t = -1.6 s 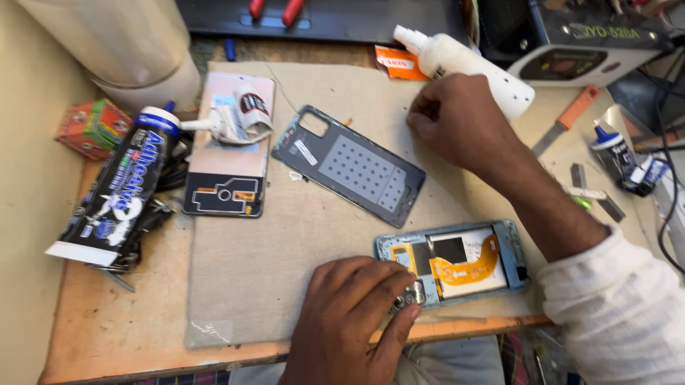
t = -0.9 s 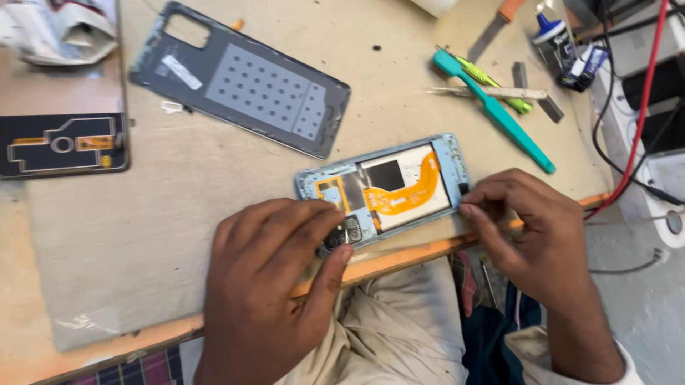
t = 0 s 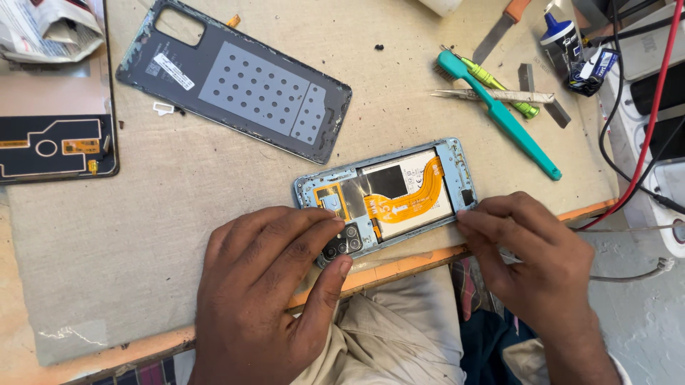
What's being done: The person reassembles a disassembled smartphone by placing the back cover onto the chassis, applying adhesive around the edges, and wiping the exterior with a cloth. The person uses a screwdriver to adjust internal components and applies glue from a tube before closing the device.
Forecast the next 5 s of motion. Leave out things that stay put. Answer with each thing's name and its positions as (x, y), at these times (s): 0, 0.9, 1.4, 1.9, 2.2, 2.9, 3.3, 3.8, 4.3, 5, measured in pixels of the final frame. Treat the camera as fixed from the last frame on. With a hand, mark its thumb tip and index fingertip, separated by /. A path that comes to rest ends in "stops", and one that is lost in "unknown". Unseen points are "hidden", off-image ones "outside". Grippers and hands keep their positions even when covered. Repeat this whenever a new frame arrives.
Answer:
open light blue smartphone chassis: (385, 199) (384, 202) (383, 190) (367, 193) (372, 192) (393, 194) (390, 194) (386, 189) stops
left hand: (344, 262)/(334, 226) (336, 266)/(326, 229) (341, 254)/(332, 217) (283, 233)/(270, 192) (291, 236)/(282, 200) (354, 270)/(309, 167) (354, 266)/(307, 162) (355, 262)/(307, 152) (350, 264)/(301, 154) (349, 262)/(295, 153)
right hand: (465, 229)/(465, 213) (488, 222)/(489, 206) (354, 21)/(358, 1) outside (396, 88)/(399, 81) (474, 177)/(473, 169) (462, 183)/(462, 171) (399, 227)/(399, 209) (471, 176)/(475, 164) (458, 179)/(461, 158)

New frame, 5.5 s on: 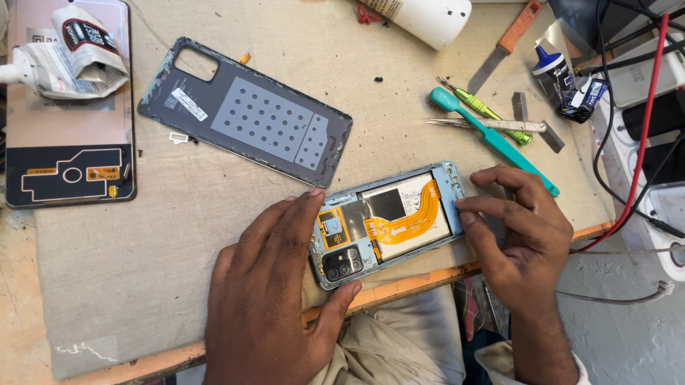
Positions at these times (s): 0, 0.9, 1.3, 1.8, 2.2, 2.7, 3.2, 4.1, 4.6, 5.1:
green precision screwdriver: (487, 111) (487, 111) (487, 111) (487, 111) (477, 119) (579, 102) (603, 101) (414, 255) (407, 259) (397, 262)
open light blue smartphone chassis: (386, 225) (389, 225) (393, 230) (398, 237) (409, 242) (413, 241) (427, 244) (384, 236) (379, 238) (374, 239)
metal tweezers: (487, 124) (487, 124) (487, 124) (487, 124) (487, 124) (515, 96) (481, 72) stops
left hand: (353, 289)/(309, 193) (353, 291)/(309, 195) (355, 292)/(312, 199) (354, 297)/(316, 198) (360, 301)/(324, 205) (365, 300)/(329, 204) (364, 313)/(324, 213) (328, 303)/(320, 280) (324, 304)/(316, 281) (324, 304)/(312, 283)
right hand: (466, 216)/(465, 200) (461, 211)/(459, 181) (469, 207)/(475, 165) (488, 209)/(492, 171) (514, 153)/(523, 138) (609, 92)/(612, 84) (580, 111)/(613, 59) (390, 270)/(438, 206) (382, 272)/(430, 207) (372, 276)/(420, 211)

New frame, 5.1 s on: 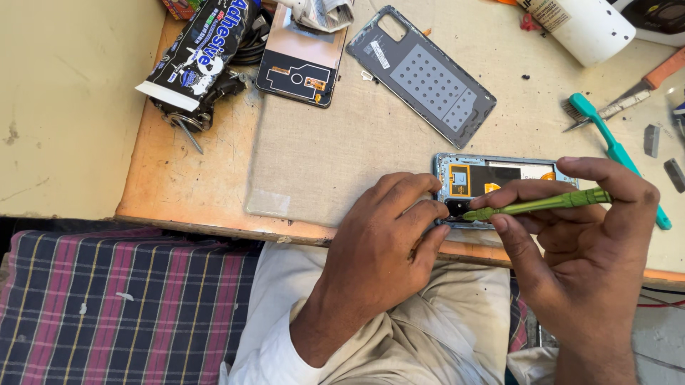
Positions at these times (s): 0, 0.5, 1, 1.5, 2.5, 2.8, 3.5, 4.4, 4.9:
green precision screwdriver: (533, 205) (545, 210) (542, 209) (526, 221) (496, 224) (478, 224) (495, 217) (537, 139) (533, 139)
open light blue smartphone chassis: (506, 192) (506, 192) (506, 191) (506, 193) (489, 192) (486, 192) (486, 194) (498, 180) (498, 180)
left hand: (441, 236)/(440, 215) (436, 236)/(439, 216) (436, 232)/(438, 214) (436, 231)/(447, 161) (422, 232)/(434, 119) (423, 233)/(435, 120) (419, 228)/(428, 128) (436, 227)/(426, 102) (436, 228)/(411, 97)
right hand: (497, 220)/(570, 168) (512, 220)/(585, 176) (508, 220)/(583, 178) (495, 239)/(561, 201) (459, 226)/(499, 208) (458, 230)/(474, 210) (452, 220)/(515, 185) (505, 149)/(569, 123) (502, 151)/(558, 129)

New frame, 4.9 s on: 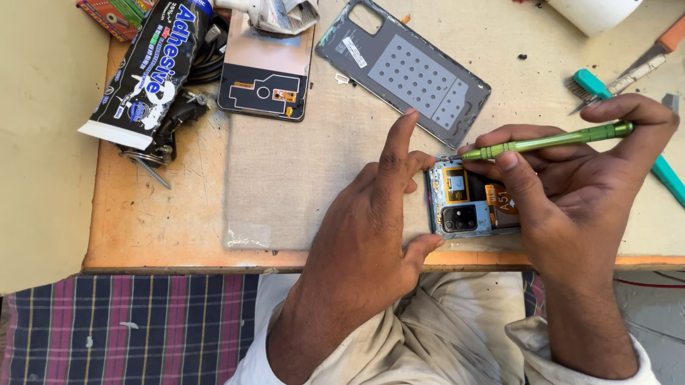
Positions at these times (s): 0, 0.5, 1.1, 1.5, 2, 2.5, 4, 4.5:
green precision screwdriver: (544, 142) (506, 156) (487, 150) (463, 156) (481, 157) (489, 137) (585, 159) (557, 139)
open light blue smartphone chassis: (507, 195) (504, 196) (495, 205) (491, 211) (512, 210) (533, 215) (517, 193) (518, 196)
left hand: (442, 247)/(400, 111) (440, 244)/(395, 111) (434, 247)/(376, 104) (450, 233)/(385, 121) (450, 233)/(394, 116) (453, 236)/(406, 123) (483, 223)/(465, 156) (485, 225)/(453, 158)
right hand: (509, 156)/(572, 132) (481, 170)/(541, 138) (439, 166)/(497, 119) (439, 163)/(479, 123) (453, 176)/(486, 123) (461, 154)/(507, 108) (540, 168)/(634, 147) (513, 156)/(575, 102)

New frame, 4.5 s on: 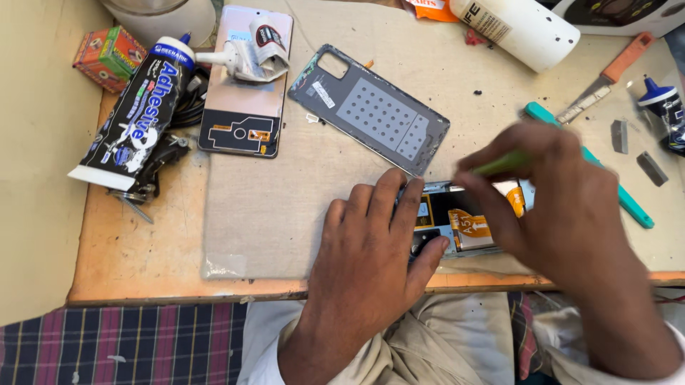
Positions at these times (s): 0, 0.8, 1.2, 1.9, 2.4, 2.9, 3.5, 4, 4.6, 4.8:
green precision screwdriver: (498, 166) (502, 169) (495, 170) (517, 170) (565, 197) (551, 234) (550, 233) (520, 269) (525, 241) (519, 251)
open light blue smartphone chassis: (471, 218) (475, 224) (468, 221) (468, 231) (476, 227) (481, 223) (480, 223) (480, 232) (463, 238) (465, 236)
left hand: (443, 246)/(411, 184) (444, 258)/(400, 169) (444, 259)/(410, 181) (460, 284)/(432, 188) (430, 282)/(452, 257) (435, 289)/(455, 262) (434, 285)/(453, 261) (437, 281)/(444, 235) (434, 278)/(431, 209) (433, 277)/(432, 205)
right hand: (463, 181)/(507, 132) (465, 188)/(515, 145) (458, 180)/(514, 150) (464, 181)/(528, 130) (544, 201)/(600, 172) (521, 243)/(585, 213) (521, 243)/(587, 215) (468, 277)/(529, 240) (472, 256)/(533, 213) (483, 259)/(538, 222)

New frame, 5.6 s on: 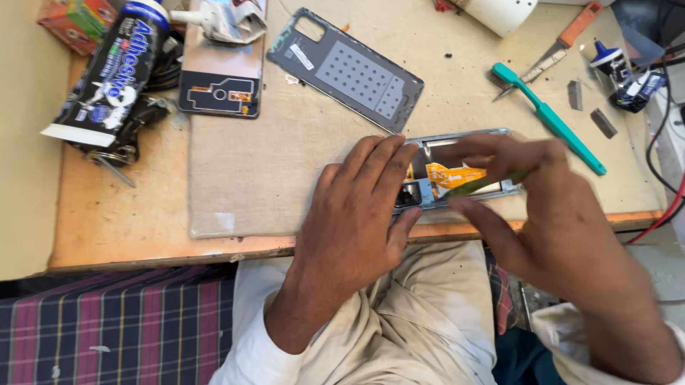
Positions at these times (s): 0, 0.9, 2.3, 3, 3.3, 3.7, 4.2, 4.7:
green precision screwdriver: (484, 183) (509, 179) (469, 185) (630, 164) (591, 172) (597, 173) (609, 172) (590, 166)
open light blue smartphone chassis: (447, 171) (450, 175) (444, 171) (452, 164) (458, 165) (461, 165) (459, 166) (465, 164)
left hand: (416, 215)/(410, 145) (417, 216)/(411, 147) (412, 213)/(408, 145) (446, 214)/(454, 168) (496, 216)/(508, 186) (493, 214)/(510, 188) (493, 216)/(509, 188) (478, 218)/(481, 182)
right hand: (454, 205)/(493, 171) (464, 185)/(525, 144) (483, 206)/(450, 198) (615, 167)/(673, 151) (569, 177)/(627, 166) (567, 176)/(628, 165) (573, 179)/(637, 161) (540, 178)/(613, 139)

